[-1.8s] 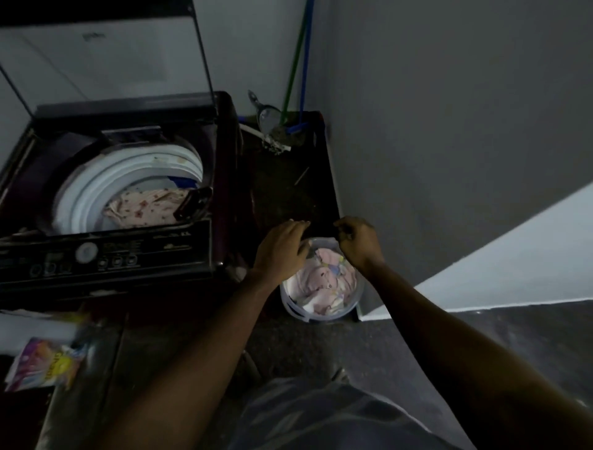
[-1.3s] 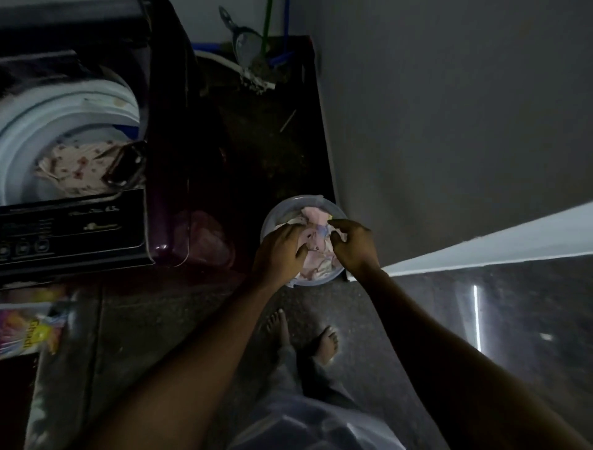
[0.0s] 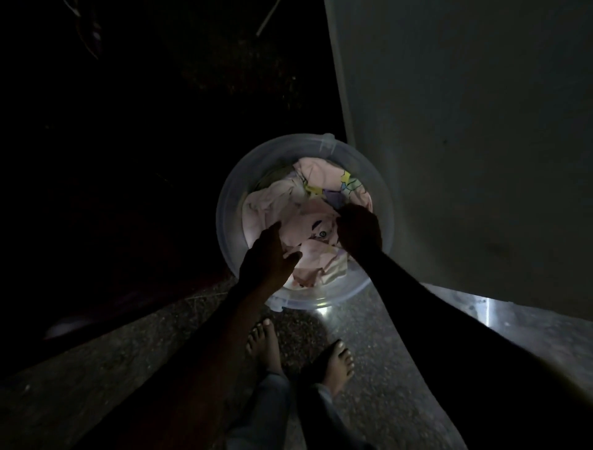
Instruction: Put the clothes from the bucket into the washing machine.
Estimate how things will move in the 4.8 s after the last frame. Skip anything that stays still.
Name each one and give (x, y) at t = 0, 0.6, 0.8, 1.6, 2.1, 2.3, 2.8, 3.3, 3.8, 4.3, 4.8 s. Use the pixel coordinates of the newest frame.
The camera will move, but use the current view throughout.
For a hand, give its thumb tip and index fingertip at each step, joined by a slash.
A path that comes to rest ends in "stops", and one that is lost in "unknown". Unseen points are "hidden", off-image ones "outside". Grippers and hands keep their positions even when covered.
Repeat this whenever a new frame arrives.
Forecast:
pink and white patterned cloth: (308, 223) (310, 230) (314, 233) hidden hidden hidden hidden hidden hidden hidden hidden
left hand: (300, 253)/(277, 220) (323, 264)/(291, 199) (340, 238)/(306, 157) unknown
right hand: (340, 213)/(338, 209) (354, 225)/(333, 201) (368, 193)/(340, 159) unknown

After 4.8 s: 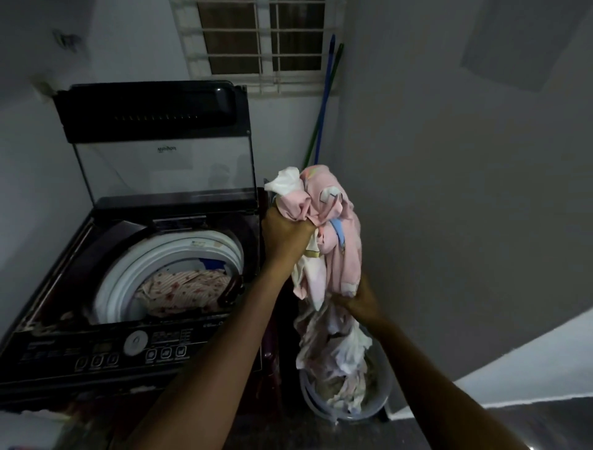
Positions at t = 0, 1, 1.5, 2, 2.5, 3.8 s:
pink and white patterned cloth: (329, 251) (329, 275) (330, 235) (334, 245) (331, 252) (323, 234)
left hand: (325, 209)/(303, 201) (338, 237)/(308, 211) (333, 190)/(303, 174) (323, 224)/(301, 204) (336, 240)/(303, 214) (320, 228)/(291, 203)
right hand: (329, 294)/(344, 264) (353, 251)/(331, 217) (342, 274)/(345, 258) (342, 226)/(335, 218) (344, 238)/(326, 229) (343, 222)/(335, 221)

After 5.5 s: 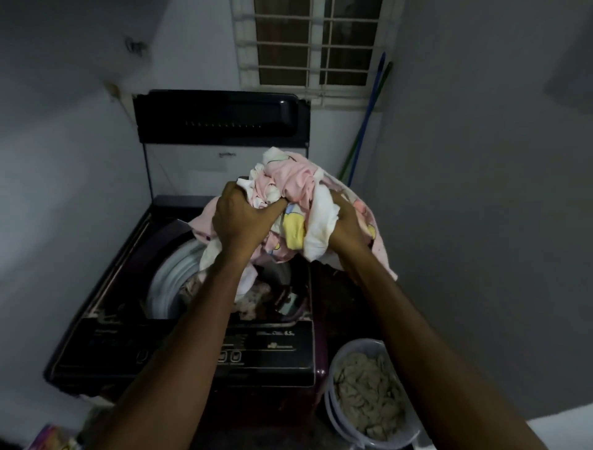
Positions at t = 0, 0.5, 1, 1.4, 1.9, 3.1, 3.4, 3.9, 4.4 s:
pink and white patterned cloth: (289, 209) (232, 242) (232, 259) (227, 276) (224, 281) (219, 297) stops
left hand: (286, 198)/(255, 190) (237, 224)/(208, 215) (233, 253)/(212, 233) (227, 280)/(221, 256) (206, 304)/(219, 286) (273, 296)/(279, 284) (337, 328)/(338, 306) (390, 366)/(391, 342) (384, 384)/(381, 366)

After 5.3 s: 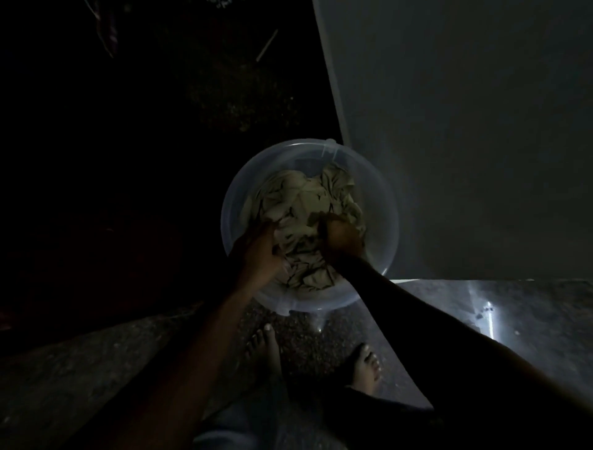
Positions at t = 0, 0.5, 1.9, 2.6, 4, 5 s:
khaki garment: (301, 225) (319, 199) outside hidden hidden hidden
left hand: (281, 243)/(279, 219) (330, 215)/(301, 150) unknown
right hand: (315, 232)/(317, 222) (395, 129)/(386, 123) unknown

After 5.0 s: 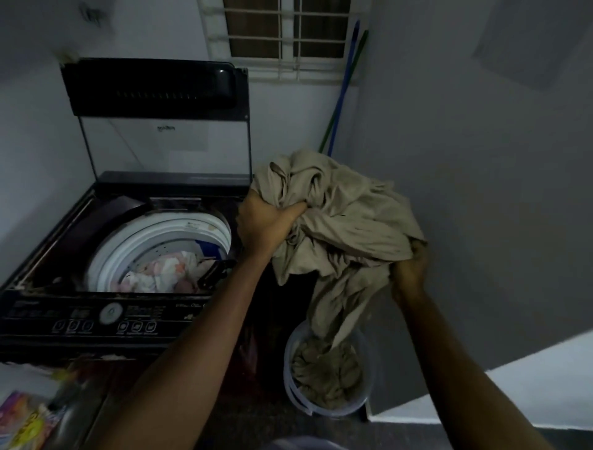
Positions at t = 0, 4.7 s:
khaki garment: (338, 227) (180, 265)
left hand: (310, 202)/(278, 189) (158, 276)/(163, 269)
right hand: (392, 242)/(391, 237) (169, 271)/(180, 266)

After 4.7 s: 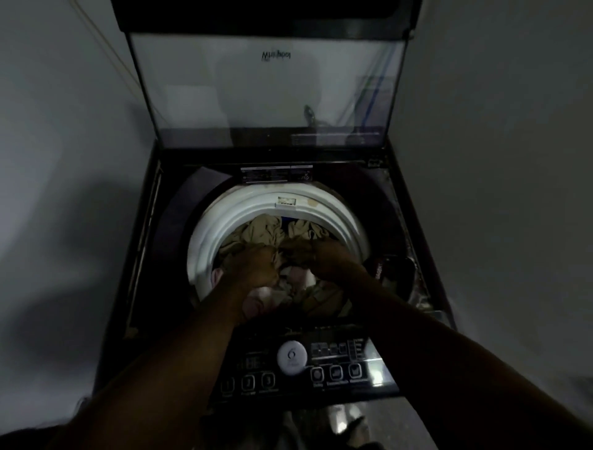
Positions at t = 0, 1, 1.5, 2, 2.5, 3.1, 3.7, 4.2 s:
khaki garment: hidden (417, 336) (417, 336) (417, 336) (416, 329) (420, 330) (502, 335) outside
left hand: (280, 266)/(276, 254) (533, 356)/(534, 323) (512, 350)/(511, 319) (476, 343)/(472, 320) (422, 340)/(416, 323) (414, 345)/(409, 334) (507, 349)/(478, 310) (573, 304)/(583, 300)
right hand: (300, 261)/(303, 251) (556, 355)/(544, 339) (553, 353)/(548, 335) (508, 352)/(506, 331) (432, 343)/(429, 327) (446, 330)/(440, 319) (532, 310)/(534, 309) outside

